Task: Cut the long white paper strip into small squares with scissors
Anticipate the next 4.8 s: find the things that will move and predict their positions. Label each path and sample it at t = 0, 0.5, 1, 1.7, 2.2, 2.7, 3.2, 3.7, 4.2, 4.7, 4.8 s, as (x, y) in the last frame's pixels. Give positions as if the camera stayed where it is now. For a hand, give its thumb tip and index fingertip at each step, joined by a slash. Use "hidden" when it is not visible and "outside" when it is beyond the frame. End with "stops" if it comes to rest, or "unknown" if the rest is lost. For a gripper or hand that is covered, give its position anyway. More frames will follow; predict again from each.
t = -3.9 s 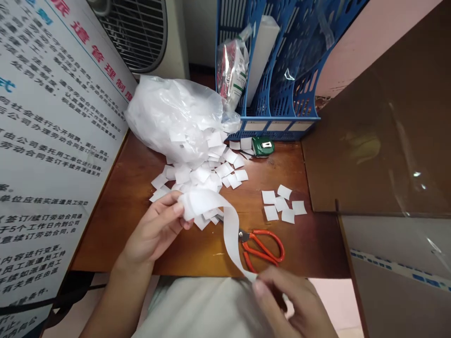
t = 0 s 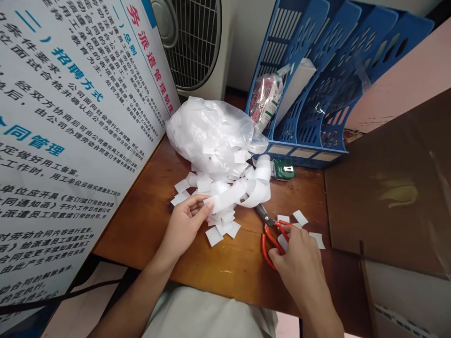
red-handled scissors: (271, 232) (259, 245) (243, 262) (240, 251) (235, 252) (234, 254) (236, 257) (246, 254) (245, 261) stops
long white paper strip: (247, 190) (251, 188) (243, 192) (243, 195) (243, 195) (244, 195) (246, 194) (252, 194) (253, 190) (259, 211) (260, 214)
small white paper square: hidden hidden hidden hidden hidden hidden (215, 218) (203, 207) (217, 201) hidden hidden
left hand: (216, 202)/(215, 200) (214, 199)/(215, 198) (214, 207)/(214, 208) (215, 213)/(217, 212) (213, 212)/(216, 212) (214, 213)/(216, 213) (215, 214)/(217, 214) (201, 204)/(202, 198) (219, 208)/(221, 209) (242, 246)/(246, 246) (243, 243)/(243, 243)

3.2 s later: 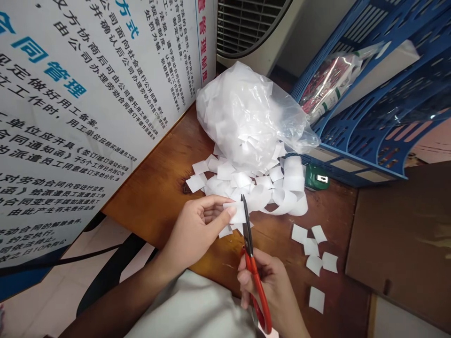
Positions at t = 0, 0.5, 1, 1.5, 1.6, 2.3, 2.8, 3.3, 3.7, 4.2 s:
red-handled scissors: (252, 261) (260, 259) (266, 271) stops
long white paper strip: (278, 195) (287, 198) (290, 194) (314, 229) (311, 230) (310, 223) (308, 235) (306, 230) (307, 236) (298, 228)
small white paper square: (235, 212) (224, 197) (243, 195) hidden hidden hidden hidden hidden hidden hidden
left hand: (237, 209)/(237, 208) (224, 193)/(223, 187) (245, 203)/(245, 205) (266, 254)/(271, 257) (266, 250)/(267, 251) (270, 242)/(263, 230) (272, 248)/(267, 233) (270, 237)/(268, 229) (272, 239)/(267, 230) (254, 214)/(251, 213)
right hand: (234, 272)/(242, 277) (254, 269)/(259, 260) (275, 222)/(267, 211) (287, 250)/(275, 253) (284, 250)/(273, 255) (279, 235)/(275, 232) (276, 237)/(272, 237) (283, 228)/(276, 223) (279, 229)/(275, 231) (294, 262)/(294, 254)

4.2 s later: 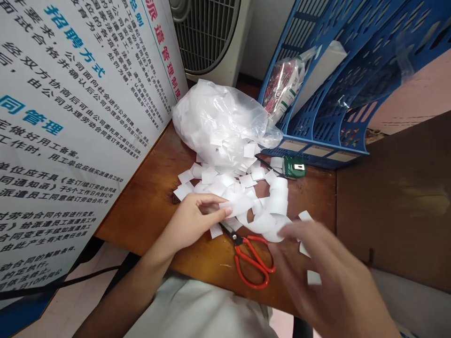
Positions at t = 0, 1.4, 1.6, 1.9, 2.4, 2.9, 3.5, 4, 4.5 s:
red-handled scissors: (247, 253) hidden hidden (243, 270) (243, 271) (240, 268) (239, 269) (245, 267) (243, 265)
long white paper strip: (266, 214) (252, 215) (249, 215) (247, 215) (247, 217) (247, 218) (250, 218) (259, 212) (259, 212)
small white paper square: hidden hidden hidden hidden hidden hidden (217, 227) (208, 217) (200, 198)
left hand: (235, 211)/(234, 210) (219, 222)/(213, 217) (220, 225)/(214, 220) (219, 226)/(214, 221) (220, 226)/(215, 221) (221, 227)/(215, 222) (221, 226)/(215, 221) (212, 215)/(206, 210) (211, 194)/(212, 197)

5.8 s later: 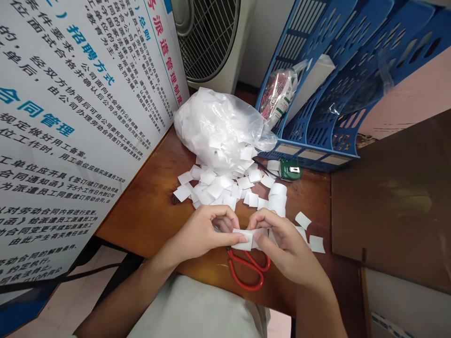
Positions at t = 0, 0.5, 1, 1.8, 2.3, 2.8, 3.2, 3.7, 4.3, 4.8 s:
red-handled scissors: (245, 265) (245, 265) (245, 265) (235, 249) (271, 290) (256, 277) (244, 267) stops
long white paper strip: (269, 218) (269, 218) (268, 216) (260, 217) (256, 214) stops
left hand: (246, 241)/(238, 233) (245, 242)/(242, 233) (246, 241)/(243, 232) (223, 207)/(224, 205) (222, 205)/(223, 203) (225, 217)/(225, 211) (226, 219)/(225, 214) stops
right hand: (256, 234)/(251, 233) (250, 232)/(241, 221) (250, 230)/(238, 223) (258, 269)/(246, 256) (259, 307)/(265, 296) unknown

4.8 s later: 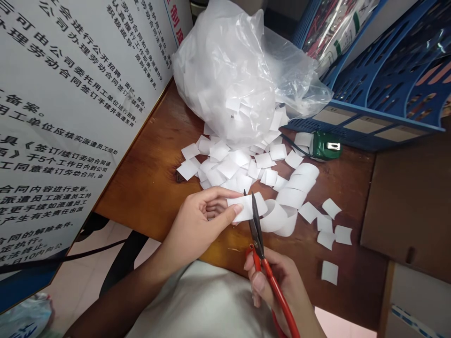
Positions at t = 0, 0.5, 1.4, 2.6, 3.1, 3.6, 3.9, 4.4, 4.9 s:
red-handled scissors: (262, 263) (260, 263) (252, 253) (261, 256) stops
long white paper strip: (285, 207) (285, 207) (289, 205) (328, 195) (333, 218) (323, 222) (324, 222) (310, 226) (336, 246)
small white paper square: hidden (239, 209) (212, 183) (261, 168) hidden hidden hidden hidden hidden
left hand: (244, 207)/(244, 198) (243, 207)/(243, 200) (212, 182)/(207, 173) (260, 175)/(252, 177) (263, 183)/(249, 185) (261, 191)/(254, 193) (259, 190)/(254, 193) (243, 185)/(235, 183) (285, 225)/(274, 222)
right hand: (249, 275)/(247, 273) (246, 279)/(243, 275) (247, 263)/(257, 267) (279, 221)/(268, 223) (306, 212)/(312, 218) (287, 208)/(277, 202) (283, 205)/(278, 198) (297, 187)/(294, 176) (293, 213)/(290, 209)

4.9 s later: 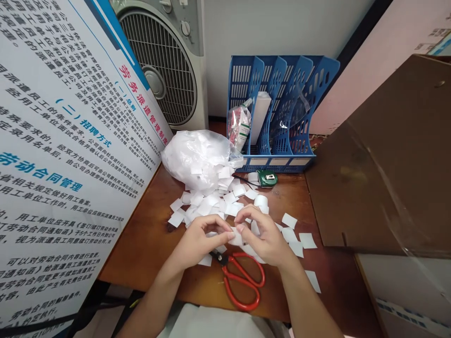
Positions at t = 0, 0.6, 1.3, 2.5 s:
red-handled scissors: (236, 272) (236, 272) (236, 272) (264, 292)
long white paper strip: (250, 235) (244, 233) (244, 235) (240, 224)
left hand: (236, 236)/(232, 237) (230, 225)/(227, 220) (232, 232)/(233, 225) (212, 219)/(212, 216)
right hand: (239, 227)/(236, 225) (236, 222)/(231, 217) (234, 225)/(229, 227) (260, 303)/(265, 301)

